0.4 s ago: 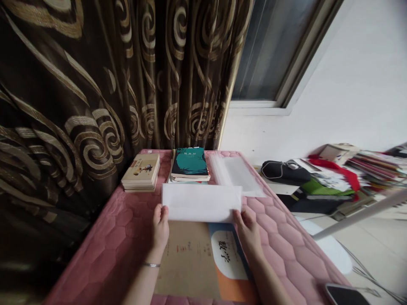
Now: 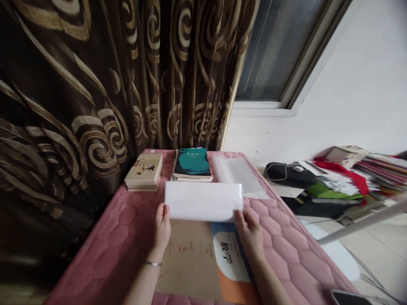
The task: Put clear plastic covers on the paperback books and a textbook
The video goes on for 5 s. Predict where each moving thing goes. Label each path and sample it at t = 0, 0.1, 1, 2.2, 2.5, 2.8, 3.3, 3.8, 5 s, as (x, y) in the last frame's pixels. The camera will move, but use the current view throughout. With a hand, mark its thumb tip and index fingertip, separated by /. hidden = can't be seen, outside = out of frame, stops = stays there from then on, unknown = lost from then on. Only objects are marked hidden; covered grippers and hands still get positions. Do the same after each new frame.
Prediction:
translucent plastic book cover: (203, 202) (204, 202) (203, 206) (196, 220) (197, 219) (199, 219) (200, 218) (200, 219) (196, 219)
tan, blue and orange math textbook: (205, 260) (205, 260) (205, 260) (204, 291) stops
left hand: (168, 205)/(170, 207) (168, 205)/(170, 209) (171, 207)/(168, 202) outside/(218, 290) (207, 255)/(206, 230) (204, 243)/(200, 223) (202, 239)/(200, 223) (187, 220)/(188, 215) (182, 209)/(174, 197)
right hand: (237, 211)/(235, 217) (237, 211)/(235, 217) (233, 209)/(234, 220) (230, 217)/(229, 224) (230, 217)/(230, 223) (231, 218)/(231, 223) (203, 232)/(207, 215) unknown

